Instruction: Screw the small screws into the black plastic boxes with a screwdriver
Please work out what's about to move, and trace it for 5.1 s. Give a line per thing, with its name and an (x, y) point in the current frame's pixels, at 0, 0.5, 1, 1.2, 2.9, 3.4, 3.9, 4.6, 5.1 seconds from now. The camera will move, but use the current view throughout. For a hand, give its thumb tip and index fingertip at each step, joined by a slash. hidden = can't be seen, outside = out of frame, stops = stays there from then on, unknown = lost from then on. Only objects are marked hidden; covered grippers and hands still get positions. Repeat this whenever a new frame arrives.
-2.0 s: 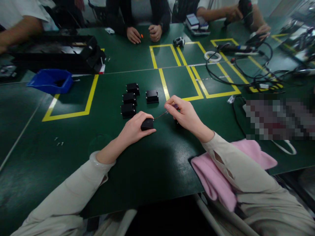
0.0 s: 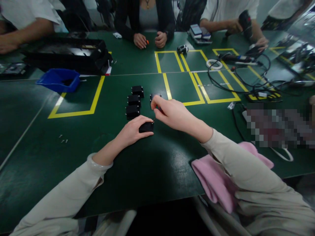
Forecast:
small screwdriver: (157, 111) (157, 111) (157, 110) (158, 110) (171, 100) (164, 108) (164, 111) (165, 106) (166, 108)
black plastic box cover: (146, 127) (149, 123) hidden hidden (145, 127) (145, 127) (152, 126) (158, 124) (154, 119)
black plastic box base: hidden hidden hidden hidden (145, 133) (145, 133) (153, 132) (158, 131) (156, 129)
small silver screw: (153, 123) hidden hidden hidden (66, 140) stops
left hand: (154, 133)/(153, 124) (154, 129)/(149, 124) (149, 125)/(149, 125) (150, 125)/(150, 125) (65, 138)/(65, 138) (132, 131)/(130, 118) (153, 132)/(152, 124) (159, 130)/(160, 117) (152, 114)/(156, 126)
right hand: (157, 110)/(152, 110) (155, 109)/(151, 107) (155, 110)/(152, 109) (154, 110)/(152, 110) (166, 110)/(164, 109) (160, 126)/(159, 120) (162, 133)/(158, 122) (161, 131)/(157, 120) (161, 129)/(159, 119)

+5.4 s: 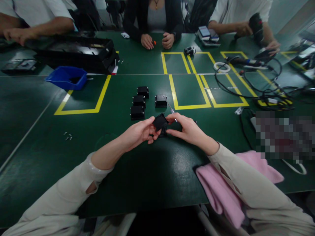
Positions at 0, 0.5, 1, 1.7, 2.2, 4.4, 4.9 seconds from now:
small screwdriver: (172, 111) (174, 109) (173, 110) (179, 101) stops
black plastic box cover: (160, 122) (157, 116) (146, 131) (170, 117) (172, 113) (170, 114) (169, 116)
black plastic box base: (162, 133) (162, 133) (160, 130) (160, 130) (158, 127) hidden (18, 168)
left hand: (158, 116)/(161, 128) (155, 115)/(159, 121) (147, 137)/(147, 126) (160, 125)/(157, 114) (166, 134)/(166, 123) unknown
right hand: (166, 131)/(165, 122) (169, 126)/(167, 119) (166, 129)/(164, 121) (168, 124)/(171, 115) (171, 119)/(175, 111) (169, 121)/(173, 112) (168, 124)/(170, 114)

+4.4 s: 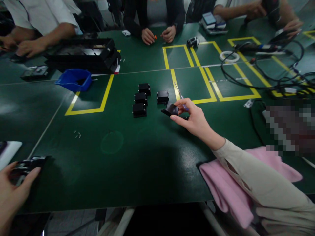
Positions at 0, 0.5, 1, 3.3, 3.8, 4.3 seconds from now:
right hand: (170, 117)/(175, 108) (169, 121)/(171, 110) (172, 114)/(174, 107) (174, 111)/(175, 109) stops

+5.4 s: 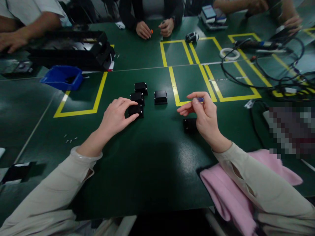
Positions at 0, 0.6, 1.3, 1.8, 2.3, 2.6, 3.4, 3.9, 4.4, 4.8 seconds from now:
small screwdriver: (196, 100) (183, 106) (183, 109) (183, 109) (186, 113) (183, 115) (178, 116) (176, 110) (178, 112) (176, 114)
black plastic box with screws: (136, 110) (154, 124) (157, 129) (158, 129) (158, 128) (159, 127) (159, 127) (157, 125) stops
left hand: (137, 114)/(137, 105) (156, 127)/(158, 119) (160, 131)/(162, 123) (161, 131)/(162, 123) (163, 132)/(162, 122) (163, 131)/(163, 121) (163, 131)/(162, 121) (162, 130)/(161, 120) stops
right hand: (195, 96)/(189, 99) (187, 98)/(179, 102) (178, 108)/(174, 110) (179, 109)/(174, 110) (193, 102)/(185, 112) (185, 107)/(180, 115) (173, 108)/(175, 116) (177, 98)/(177, 108) (179, 99)/(180, 108) (173, 104)/(177, 111)

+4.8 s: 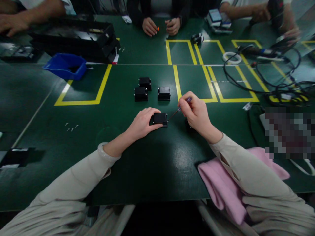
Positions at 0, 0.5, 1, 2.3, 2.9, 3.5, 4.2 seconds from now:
right hand: (178, 99)/(180, 106) (174, 106)/(178, 106) (172, 109)/(173, 109) (170, 106)/(176, 108) (171, 109)/(171, 109) (175, 103)/(175, 102) (174, 102)/(173, 101)

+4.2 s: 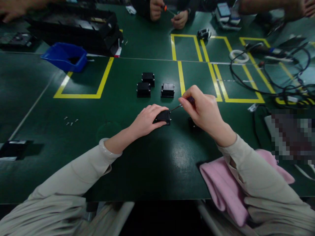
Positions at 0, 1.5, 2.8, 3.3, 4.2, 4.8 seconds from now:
left hand: (166, 122)/(168, 111) (165, 126)/(164, 117) (165, 121)/(162, 112) stops
right hand: (180, 100)/(178, 98) (180, 106)/(180, 104) (182, 94)/(186, 101) (184, 97)/(186, 105) (184, 98)/(188, 104) (184, 102)/(187, 104)

